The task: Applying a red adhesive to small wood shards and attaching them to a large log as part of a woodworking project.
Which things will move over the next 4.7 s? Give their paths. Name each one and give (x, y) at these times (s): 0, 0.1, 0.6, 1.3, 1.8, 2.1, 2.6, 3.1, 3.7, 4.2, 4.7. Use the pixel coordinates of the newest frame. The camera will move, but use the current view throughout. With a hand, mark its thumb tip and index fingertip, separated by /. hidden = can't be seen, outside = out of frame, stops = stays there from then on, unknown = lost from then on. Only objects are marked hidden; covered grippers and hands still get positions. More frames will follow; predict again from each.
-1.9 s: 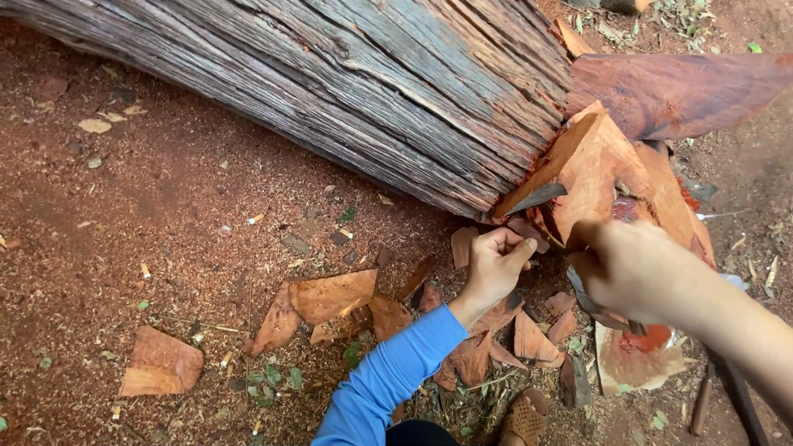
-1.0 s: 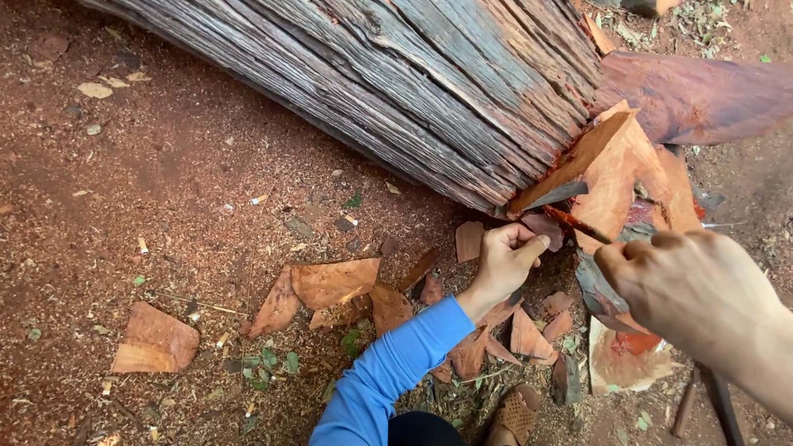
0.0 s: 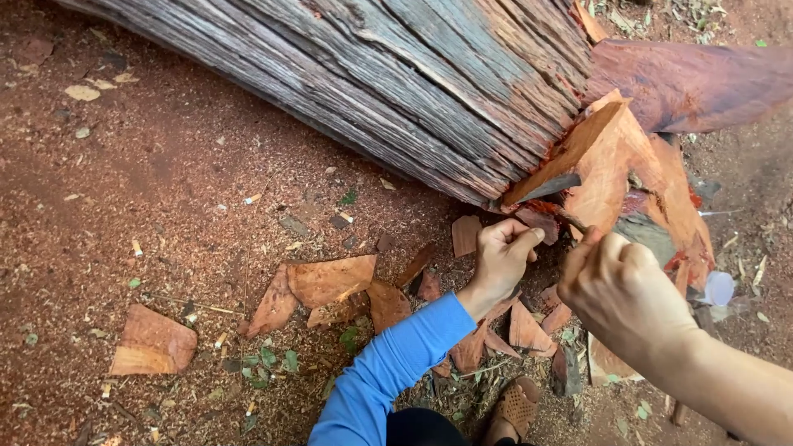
glue-coated wooden stick: (566, 217) (572, 217) (569, 218) (572, 212) (572, 218) (572, 229) (568, 254) (634, 267) (648, 270) (648, 269) (663, 279)
small dark reddish wood shard: (539, 224) (540, 224) (540, 223) (542, 222) (539, 221) (538, 223) (534, 222) (517, 208) (521, 205) (523, 201) (501, 203)
left hand: (539, 236)/(538, 240) (539, 235)/(539, 240) (538, 235)/(538, 243) (540, 235)/(540, 242) (537, 234)/(538, 239) (536, 235)/(537, 239) (535, 235)/(537, 240) (523, 220)/(522, 231) (527, 216)/(543, 208) (541, 213)/(555, 201) (545, 196)/(543, 194)
right hand: (605, 260)/(598, 228) (610, 261)/(612, 229) (619, 263)/(616, 224) (602, 247)/(624, 220) (598, 261)/(624, 233) (603, 270)/(615, 269) (576, 291)/(592, 305) (632, 329)/(657, 327) (644, 333)/(667, 327) (648, 331)/(660, 319) (655, 339)/(671, 327)

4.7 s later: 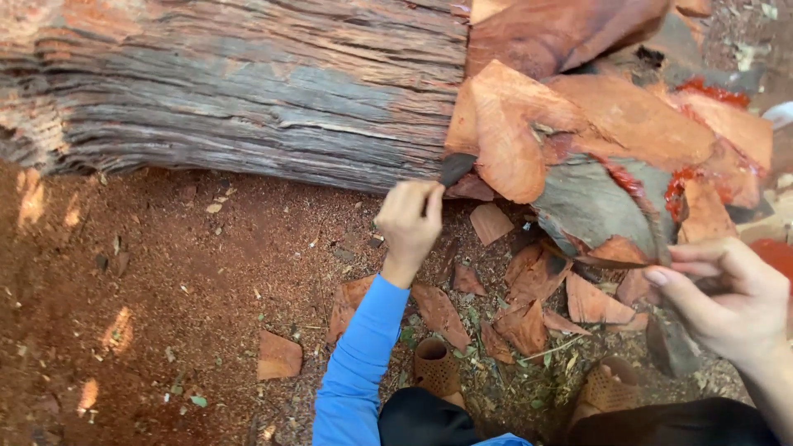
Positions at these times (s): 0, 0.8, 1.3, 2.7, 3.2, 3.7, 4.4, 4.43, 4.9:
glue-coated wooden stick: (643, 204) (607, 207) (593, 213) (571, 248) (455, 229) (471, 242) (760, 316) (761, 319) (720, 315)
left hand: (440, 187)/(437, 186) (400, 206)/(394, 214) (391, 249)/(388, 251) (432, 208)/(436, 200) (427, 216)/(426, 217) (423, 208)/(427, 209) (443, 219)/(441, 232) (442, 228)/(439, 241) (360, 317)/(344, 317)
right hand: (657, 276)/(676, 256) (623, 280)/(638, 266) (611, 281)/(619, 260) (602, 309)/(605, 281) (501, 267)/(498, 252) (516, 282)/(514, 276) (765, 322)/(760, 303) (770, 316)/(761, 300) (719, 318)/(722, 311)

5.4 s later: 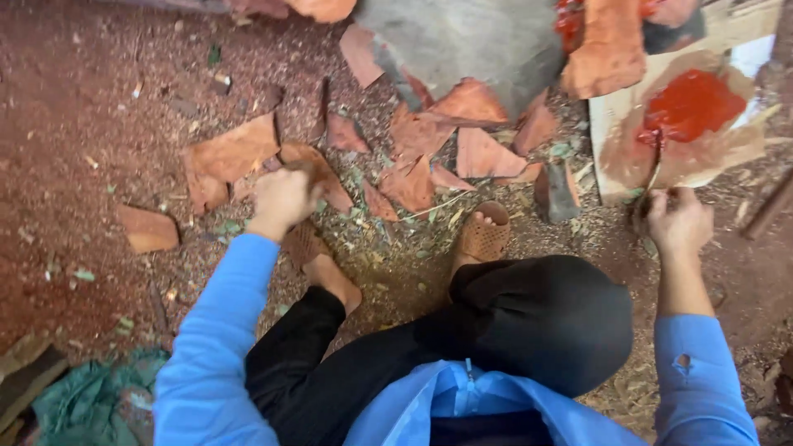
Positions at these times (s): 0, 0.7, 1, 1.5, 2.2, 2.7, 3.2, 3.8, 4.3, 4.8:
small narrow wood sliver: (520, 175) (482, 206) (469, 208) (490, 188) (503, 190) stops
thin triangular wood shard: hidden hidden hidden hidden hidden (509, 154) (496, 178) (568, 178) (533, 200) (517, 207)
left hand: (319, 190)/(313, 176) (479, 212)/(472, 207) (454, 218)/(455, 211) (370, 201)/(381, 174) (411, 198)/(401, 181) (466, 179)/(458, 168) (475, 190)/(471, 193) (328, 134)/(331, 124) (426, 183)/(428, 173) (298, 120)/(280, 105)
right hand: (658, 194)/(666, 196) (493, 196)/(491, 192) (471, 188)/(465, 185) (482, 168)/(478, 165) (549, 123)/(566, 101) (515, 140)/(523, 137) (510, 187)/(513, 179) (579, 185)/(579, 187) (554, 202)/(548, 199) (533, 205)/(529, 201)

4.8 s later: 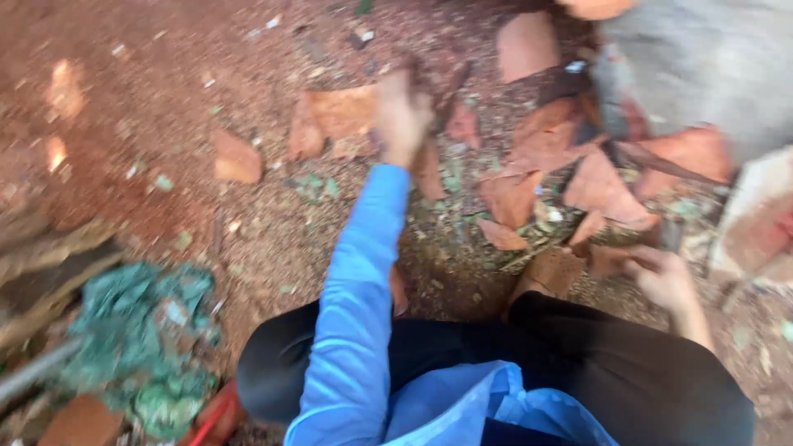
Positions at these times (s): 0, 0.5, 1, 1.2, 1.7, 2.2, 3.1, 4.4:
thin triangular wood shard: (611, 260) (605, 238) (628, 222) (623, 223) (657, 222) (581, 222) (684, 245) (670, 236)
large orange wood wedge: (511, 197) (511, 197) (511, 197) (511, 197) (511, 197) (533, 197) (573, 197) (611, 99)
left hand: (428, 99)/(417, 79) (593, 238)/(595, 235) (518, 76)/(513, 88) (508, 31)/(518, 34) (552, 34)/(560, 62) (576, 178)/(566, 163) (553, 180)/(546, 166) (558, 154)/(550, 139)
right hand: (631, 265)/(627, 259) (630, 249)/(627, 248) (634, 244)/(647, 237) (625, 237)/(639, 232) (651, 233)/(669, 230) (642, 239)/(650, 227) (768, 247)/(761, 242) (677, 264)/(669, 240)

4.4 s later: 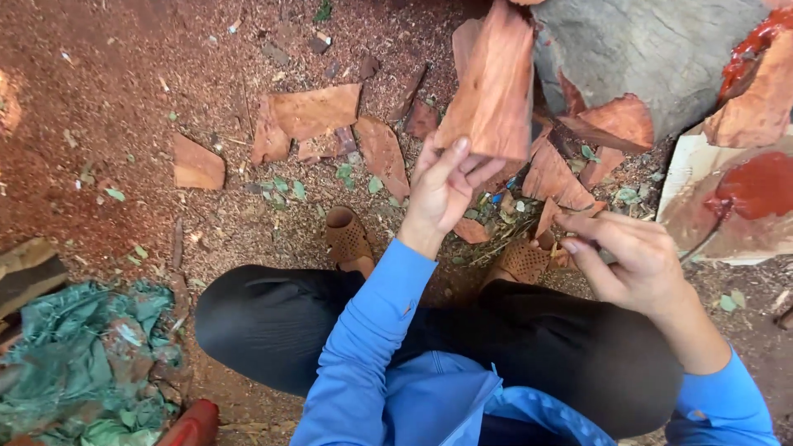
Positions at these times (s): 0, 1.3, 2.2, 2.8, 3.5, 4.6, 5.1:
thin triangular wood shard: (576, 219) (563, 254) stops
large orange wood wedge: (493, 93) (497, 27) (507, 32) (537, 35) (511, 27) (567, 132) (523, 43)
left hand: (465, 149)/(457, 135) (519, 95)/(519, 113) (511, 94)/(515, 91) (525, 104)/(524, 107) (515, 93)/(516, 99) (539, 181)/(544, 170) (520, 78)/(521, 62)
right hand: (572, 241)/(563, 220) (593, 93)/(620, 58) (593, 76)/(644, 7) (586, 82)/(652, 12) (581, 83)/(635, 18) (561, 210)/(602, 163) (530, 117)/(515, 86)

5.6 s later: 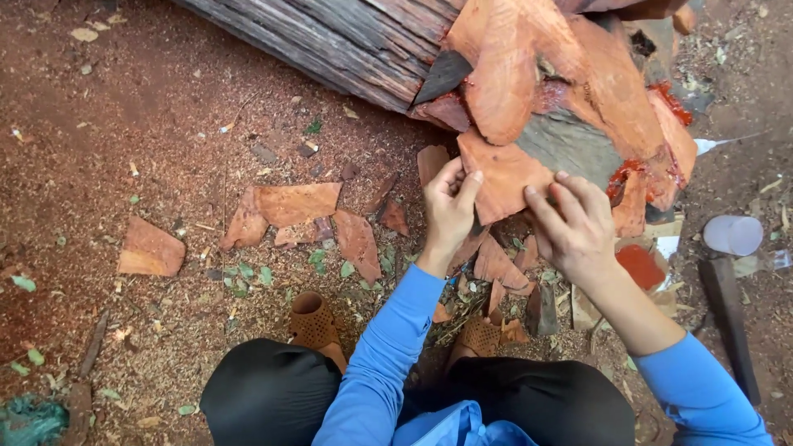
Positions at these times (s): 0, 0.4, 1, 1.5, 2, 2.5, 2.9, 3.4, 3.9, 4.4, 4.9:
large orange wood wedge: (503, 177) (514, 168) (516, 165) (511, 167) (513, 171) (517, 177) (534, 172) (531, 179) (549, 195) (531, 198) (572, 166)
left hand: (480, 174)/(478, 158) (478, 162)/(475, 153) (490, 180)/(492, 157) (489, 178)/(487, 155) (486, 182)/(485, 162) (486, 170)/(482, 160) (500, 164)/(494, 153) (503, 167)/(487, 153) (467, 176)/(481, 163) (302, 259)/(308, 245) unknown
right hand: (529, 205)/(531, 188) (538, 192)/(546, 168) (541, 192)/(547, 169) (532, 189)/(542, 168) (550, 196)/(564, 167) (564, 316)/(571, 306) (516, 314)/(513, 307) (524, 296)/(521, 290) (612, 305)/(608, 297) (516, 241)/(521, 207) (547, 210)/(548, 171)

